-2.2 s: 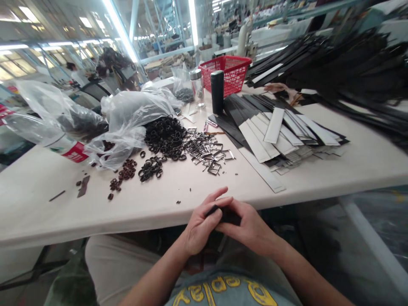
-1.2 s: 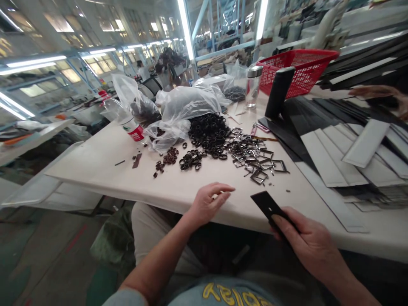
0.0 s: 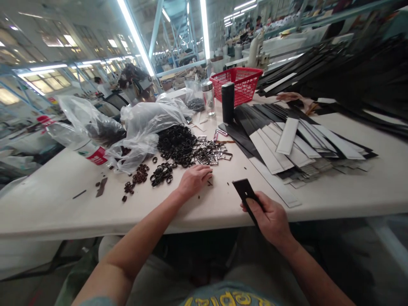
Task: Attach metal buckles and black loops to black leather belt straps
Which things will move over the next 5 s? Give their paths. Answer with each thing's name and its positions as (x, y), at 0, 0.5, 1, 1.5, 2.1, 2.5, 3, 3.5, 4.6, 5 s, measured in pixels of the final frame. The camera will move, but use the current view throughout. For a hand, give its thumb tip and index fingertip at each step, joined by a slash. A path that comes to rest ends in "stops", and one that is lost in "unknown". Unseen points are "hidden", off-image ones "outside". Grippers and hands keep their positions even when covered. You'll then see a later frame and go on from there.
black leather belt strap: (251, 204) (245, 201) (233, 207) (237, 209) (232, 215) (235, 218) (230, 220) (225, 213) (235, 246) (238, 245)
metal buckle: hidden (213, 187) (218, 194) (225, 195) (228, 203) (232, 211) (215, 199) (229, 207) (231, 211) (230, 216)
small bunch of metal buckles: (208, 179) (193, 181) stops
left hand: (213, 175)/(214, 173) (206, 179)/(210, 179) (212, 188)/(218, 188) (217, 197)/(221, 189) (226, 207)/(224, 203) (228, 214)/(229, 210) (216, 201)/(213, 200) (226, 210)/(226, 210) (229, 216)/(239, 211) (230, 226)/(233, 203)
right hand: (247, 198)/(245, 203) (241, 197)/(236, 198) (231, 209)/(224, 207) (234, 210)/(229, 212) (230, 219)/(225, 223) (225, 221)/(226, 226) (228, 230)/(230, 238) (228, 224)/(229, 233) (229, 223)/(231, 238) (234, 227)/(231, 232)

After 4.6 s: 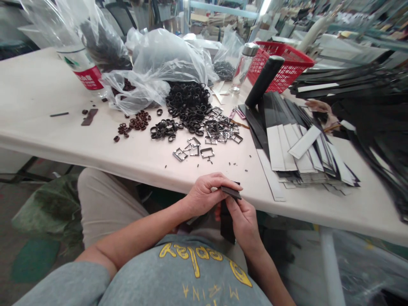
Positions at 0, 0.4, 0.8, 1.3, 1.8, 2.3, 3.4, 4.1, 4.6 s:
black leather belt strap: (227, 214) (233, 215) (233, 223) (242, 235) (235, 155) (242, 157) (245, 142) (237, 145) (233, 146)
metal buckle: (233, 186) (233, 190) (225, 188) (202, 214) (221, 183) (236, 191) (238, 181) (231, 182) hidden
black loop: hidden hidden hidden hidden hidden hidden (218, 144) (234, 166) (234, 170)
left hand: (234, 190)/(242, 189) (237, 198)/(243, 180) (224, 186)/(227, 170) (197, 213)/(200, 209) (224, 191)/(226, 188) (238, 196)/(237, 196) (220, 143)/(216, 147) (234, 168)/(232, 162) (235, 172)/(232, 168)
right hand: (227, 195)/(221, 207) (232, 200)/(223, 203) (226, 207)/(225, 224) (257, 206)/(220, 213) (227, 186)/(221, 179) (236, 189)/(223, 181) (242, 169)/(229, 175) (229, 172)/(222, 178) (225, 173)/(221, 182)

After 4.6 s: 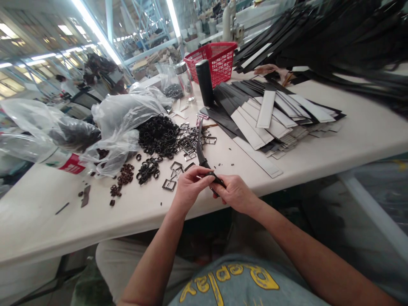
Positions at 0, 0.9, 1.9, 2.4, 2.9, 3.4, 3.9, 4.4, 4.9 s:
black leather belt strap: (201, 155) (197, 158) (204, 156) (206, 155) (207, 154) (206, 153) (197, 158) (182, 156) (151, 135)
black loop: (213, 175) hidden (215, 180) (217, 183) (217, 182) (216, 174) hidden hidden hidden
left hand: (213, 177)/(211, 174) (211, 181)/(214, 181) (214, 184)/(213, 178) (213, 185)/(214, 185) (211, 186)/(218, 184) (216, 180)/(211, 178) (199, 156)/(208, 158) (213, 172)/(218, 169) (219, 176)/(224, 175)
right hand: (208, 182)/(212, 191) (209, 187)/(215, 195) (212, 187)/(215, 189) (218, 193)/(215, 191) (212, 188)/(214, 188) (214, 178)/(211, 184) (213, 185)/(214, 192) stops

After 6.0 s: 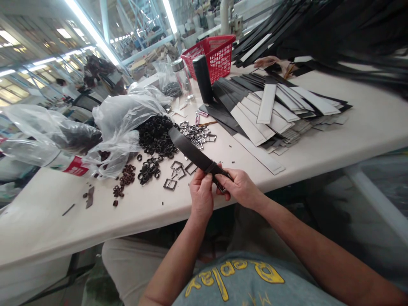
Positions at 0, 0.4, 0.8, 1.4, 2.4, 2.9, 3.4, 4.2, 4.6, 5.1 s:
black leather belt strap: (194, 154) (168, 149) (195, 159) (198, 159) (359, 37) hidden hidden hidden hidden hidden
black leather belt strap: (266, 103) (266, 103) (266, 103) (266, 103) (266, 103) (266, 103) (246, 139) (215, 193) (208, 218) (217, 218)
left hand: (212, 173)/(214, 165) (212, 166)/(209, 168) (217, 172)/(215, 169) (208, 174)/(216, 162) (216, 177)/(220, 174) (217, 176)/(222, 174) (214, 173)/(221, 171) (189, 188)/(191, 186) (198, 222)/(208, 216) (203, 218)/(204, 203)
right hand: (214, 175)/(218, 185) (212, 176)/(213, 182) (213, 179)/(213, 185) (215, 177)/(219, 186) (377, 55)/(368, 75) (262, 93)/(276, 83) unknown

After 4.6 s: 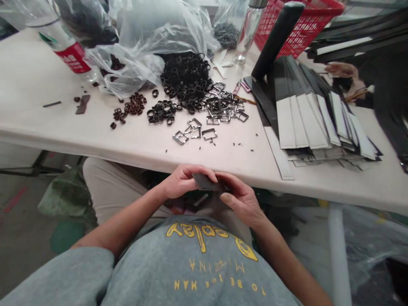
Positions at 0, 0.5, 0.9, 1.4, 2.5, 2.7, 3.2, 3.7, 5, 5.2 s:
black leather belt strap: (212, 184) (215, 187) (211, 188) (212, 191) (251, 163) (244, 163) (239, 157) (235, 164) (227, 166) (227, 167)
black loop: hidden hidden hidden hidden (176, 114) (197, 134) (217, 149) (219, 152) (218, 162) (218, 164)
left hand: (211, 182)/(216, 182) (206, 182)/(207, 170) (205, 185)/(207, 170) (209, 189)/(213, 190) (181, 122)/(177, 127) (196, 127)/(193, 135) (217, 144)/(217, 152) (222, 147)/(221, 147) (226, 153)/(226, 157) (224, 159)/(227, 157)
right hand: (221, 195)/(215, 175) (212, 194)/(213, 179) (208, 192)/(208, 185) (211, 189)/(210, 193) (247, 162)/(247, 166) (241, 164)/(241, 166) (235, 157)/(237, 159) (231, 164)/(231, 165) (231, 171)/(225, 161) (231, 172)/(226, 162)

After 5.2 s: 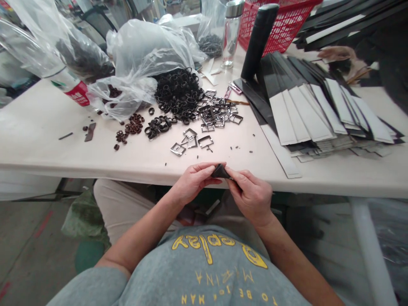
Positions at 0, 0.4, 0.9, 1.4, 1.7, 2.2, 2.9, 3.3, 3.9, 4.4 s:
metal buckle: (178, 149) (178, 149) (178, 149) (178, 149) (178, 149) (178, 149) (172, 167) (181, 168) (199, 183) (213, 184)
black leather belt strap: (224, 173) (225, 174) (225, 176) (221, 181) (222, 180) (231, 180) (228, 184) (220, 185) (216, 193) (217, 186)
black loop: (214, 172) (215, 173) (223, 175) (224, 184) hidden hidden hidden hidden hidden hidden
left hand: (219, 167)/(224, 164) (217, 170)/(221, 165) (219, 171)/(222, 168) (214, 172)/(214, 176) (217, 174)/(214, 160) (186, 157)/(189, 154) (173, 170)/(175, 169) (180, 162)/(180, 166) (201, 174)/(200, 181) (205, 172)/(209, 173)
right hand: (229, 178)/(223, 168) (228, 178)/(223, 169) (224, 182)/(226, 166) (228, 188)/(226, 188) (216, 185)/(222, 170) (225, 183)/(227, 174) (222, 184)/(224, 182) (218, 185)/(216, 188) (217, 194)/(210, 194) (217, 188)/(212, 187)

